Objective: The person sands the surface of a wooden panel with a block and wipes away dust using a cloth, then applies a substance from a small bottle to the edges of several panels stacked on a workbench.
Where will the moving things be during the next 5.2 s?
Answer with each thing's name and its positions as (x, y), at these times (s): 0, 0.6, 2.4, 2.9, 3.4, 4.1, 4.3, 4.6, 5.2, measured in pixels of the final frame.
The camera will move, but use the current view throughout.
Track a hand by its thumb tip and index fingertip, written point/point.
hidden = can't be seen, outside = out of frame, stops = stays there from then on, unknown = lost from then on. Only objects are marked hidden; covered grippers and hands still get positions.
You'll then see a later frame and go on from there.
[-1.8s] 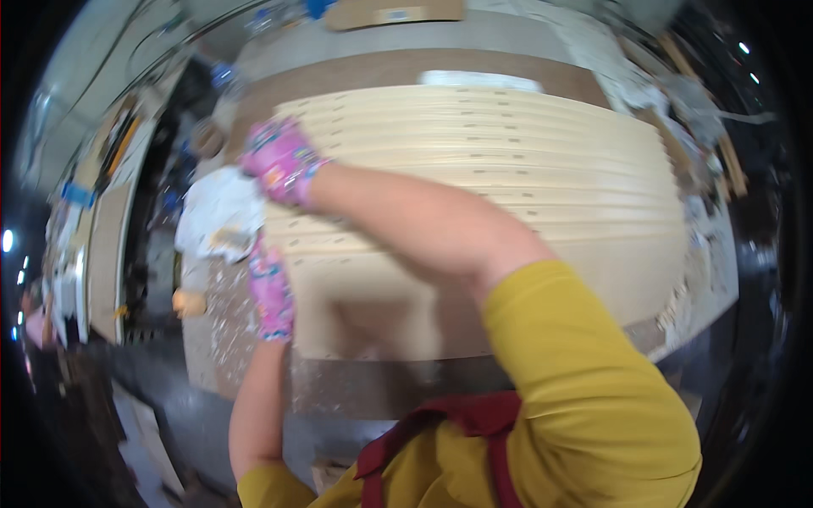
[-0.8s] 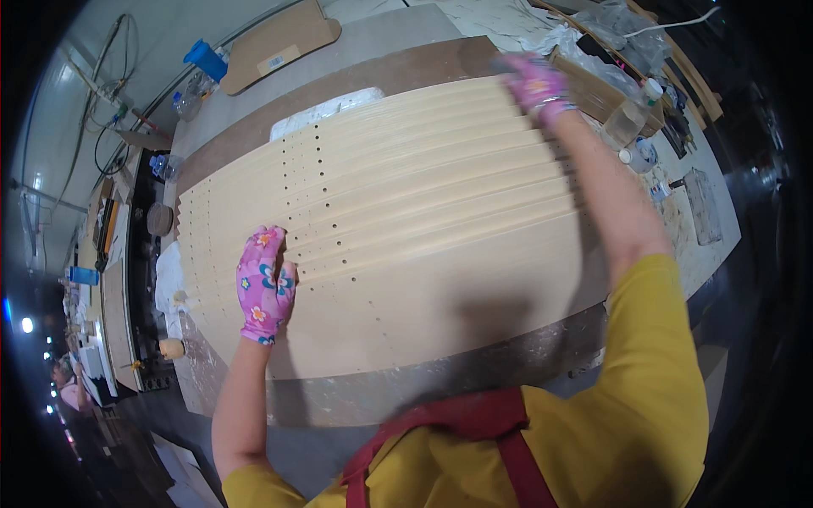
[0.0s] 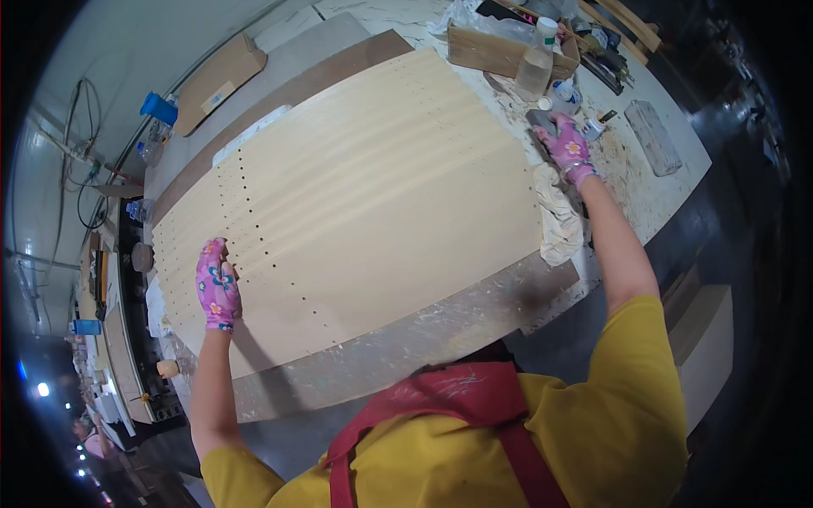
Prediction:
grey sanding block: (540, 122) (542, 150) stops
cream wiping cloth: (556, 216) (565, 191) (178, 305) (222, 273) (230, 248) (287, 176) (160, 255) (266, 175) (191, 201)
left hand: (226, 257)/(221, 238) (226, 255)/(221, 235) (174, 304)/(171, 296) (235, 276)/(223, 258) (245, 253)/(235, 231) (299, 190)/(290, 171) (169, 241)/(168, 239) (265, 182)/(249, 162) (189, 200)/(186, 192)
right hand: (534, 127)/(545, 112) (554, 213)/(558, 192) (442, 156)/(438, 131) (448, 156)/(445, 129) (455, 161)/(454, 136) (471, 110)/(475, 90) (467, 112)/(472, 95) (488, 116)/(486, 101) (479, 116)/(476, 102)

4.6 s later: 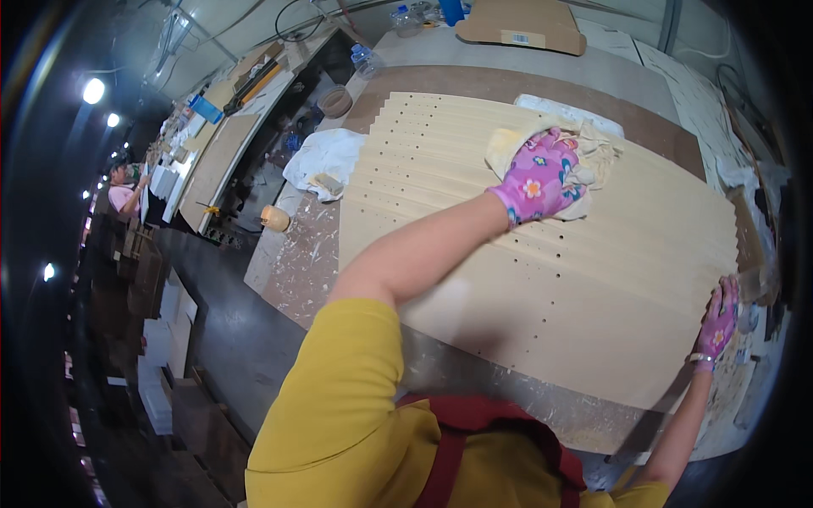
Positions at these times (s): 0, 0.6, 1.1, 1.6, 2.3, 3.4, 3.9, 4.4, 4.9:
cream wiping cloth: (559, 163) (455, 106) (623, 150) (672, 197) (697, 168) (624, 379) (578, 396) (643, 436) (636, 340)
left hand: (563, 171)/(562, 139) (459, 104)/(458, 93) (664, 171)/(664, 156) (501, 128)/(497, 93) (454, 134)/(453, 111) (554, 264)/(580, 224) (584, 269)/(590, 271) (580, 330)/(614, 281) (654, 307)/(661, 278)
right hand: (720, 289)/(724, 276) (719, 287)/(723, 274) (718, 274)/(722, 261) (694, 187)/(695, 170) (699, 204)/(697, 179) (627, 396)/(644, 369) (615, 444)/(614, 424) (672, 425)/(657, 404) (667, 399)/(669, 387)

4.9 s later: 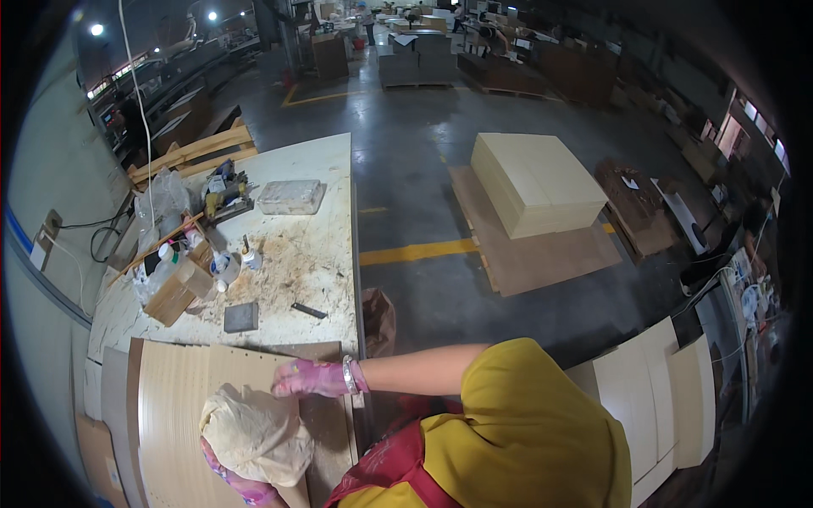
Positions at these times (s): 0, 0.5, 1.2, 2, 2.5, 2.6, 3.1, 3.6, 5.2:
cream wiping cloth: (257, 434) (283, 403) (163, 202) (212, 281) (300, 360) (303, 368) (300, 385) (299, 378) (198, 250)
clear plastic bottle with white cap: (193, 272) (193, 272) (193, 272) (281, 297) (308, 406) (305, 414) (270, 433) (253, 433) (174, 283)
left hand: (218, 444)/(207, 425) (227, 391)/(231, 389) (190, 396)/(189, 387) (268, 360)/(228, 336) (311, 437)/(276, 424) (308, 443)/(272, 429) (270, 449)/(244, 412) (239, 446)/(228, 405) (189, 293)/(161, 265)
right hand: (279, 393)/(274, 389) (276, 375)/(266, 385) (162, 212)/(167, 209) (210, 277)/(190, 258) (303, 348)/(298, 355) (298, 351)/(292, 365) (290, 357)/(276, 370) (292, 349)/(276, 365) (214, 214)/(198, 226)

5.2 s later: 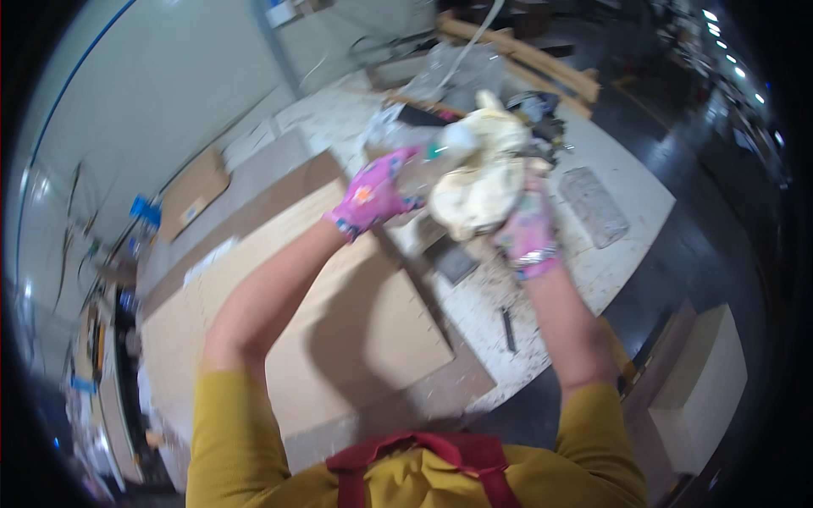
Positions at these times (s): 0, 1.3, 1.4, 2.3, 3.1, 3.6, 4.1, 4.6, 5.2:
cream wiping cloth: (483, 178) (305, 328) (315, 323) (374, 260) (198, 384) (218, 344) (172, 366) (440, 200) (196, 330)
clear plastic bottle with white cap: (422, 168) (402, 186) stops
left hand: (430, 200)/(425, 144) (273, 403)/(264, 379) (275, 405)/(266, 382) (263, 435)/(266, 419) (245, 428)/(241, 407) (236, 427)/(230, 408) (242, 430)/(239, 415) (234, 428)/(230, 411) (193, 391)/(181, 370)
right hand: (533, 163)/(506, 156) (308, 335)/(295, 313) (315, 335)/(300, 312) (376, 294)/(372, 269) (215, 396)/(190, 380) (230, 350)/(212, 330) (168, 390)/(158, 374) (436, 207)/(447, 213) (197, 357)/(184, 333)

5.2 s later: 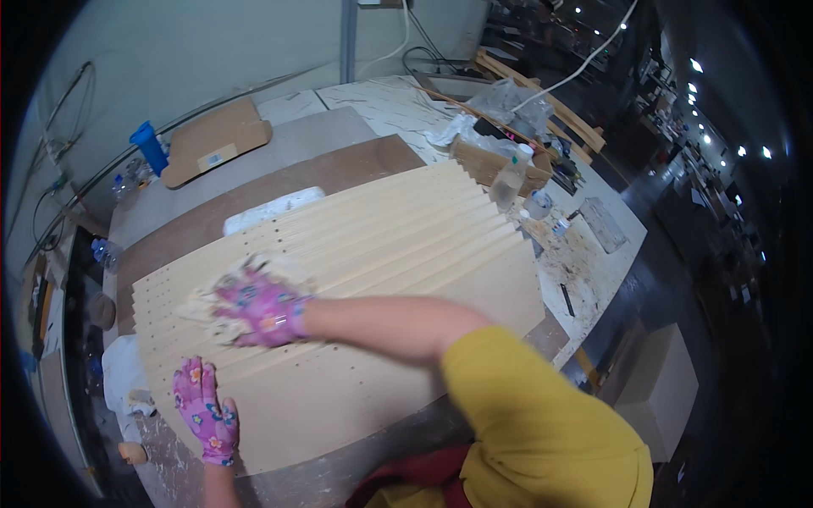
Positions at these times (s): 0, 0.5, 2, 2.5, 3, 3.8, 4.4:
cream wiping cloth: (241, 302) (273, 288) (155, 288) (365, 189) (461, 155) (405, 213) (443, 168)
left hand: (228, 393)/(207, 361) (198, 413)/(167, 396) (189, 418)/(160, 399) (239, 332)/(214, 291) (241, 320)/(222, 287) (228, 326)/(216, 293) (234, 323)/(222, 289)
right hand: (240, 341)/(218, 307) (283, 320)/(259, 286) (142, 316)/(136, 282) (349, 212)/(349, 189) (460, 168)/(464, 164) (416, 211)/(417, 192) (437, 154)/(438, 155)

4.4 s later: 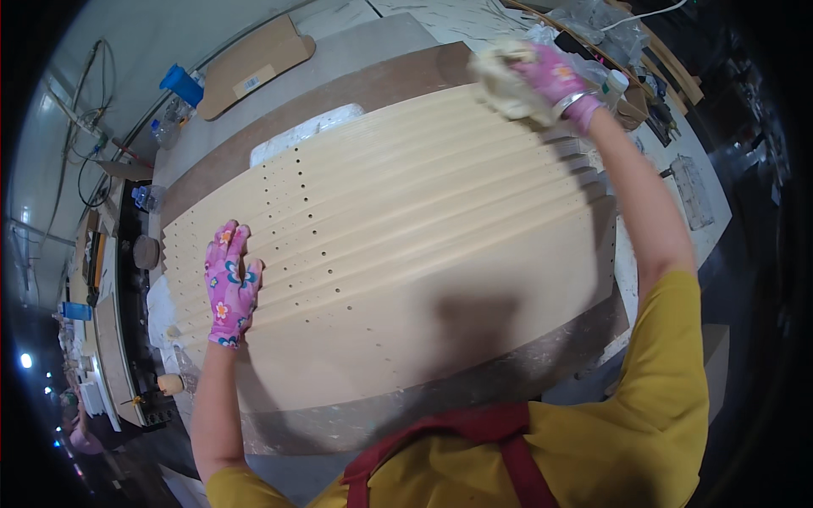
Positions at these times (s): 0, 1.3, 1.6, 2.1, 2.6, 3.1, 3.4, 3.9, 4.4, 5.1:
cream wiping cloth: (511, 83) (283, 240) (511, 120) (409, 210) (474, 236) (621, 219) (623, 224) (627, 233) (631, 244) (631, 244)
left hand: (256, 261)/(243, 226) (247, 253)/(236, 228) (252, 241)/(246, 218) (241, 250)/(238, 225) (237, 252)/(236, 227) (240, 255)/(238, 230) (251, 236)/(248, 218) (216, 345)/(196, 339) (210, 342)/(186, 329) (494, 287)/(500, 254)
right hand: (502, 64)/(505, 65) (297, 269)/(277, 235) (512, 134)/(521, 124) (437, 223)/(421, 193) (493, 266)/(476, 227) (608, 241)/(616, 218) (600, 210)/(622, 191) (601, 192)/(592, 185) (570, 203)/(576, 194) (648, 182)/(663, 171)

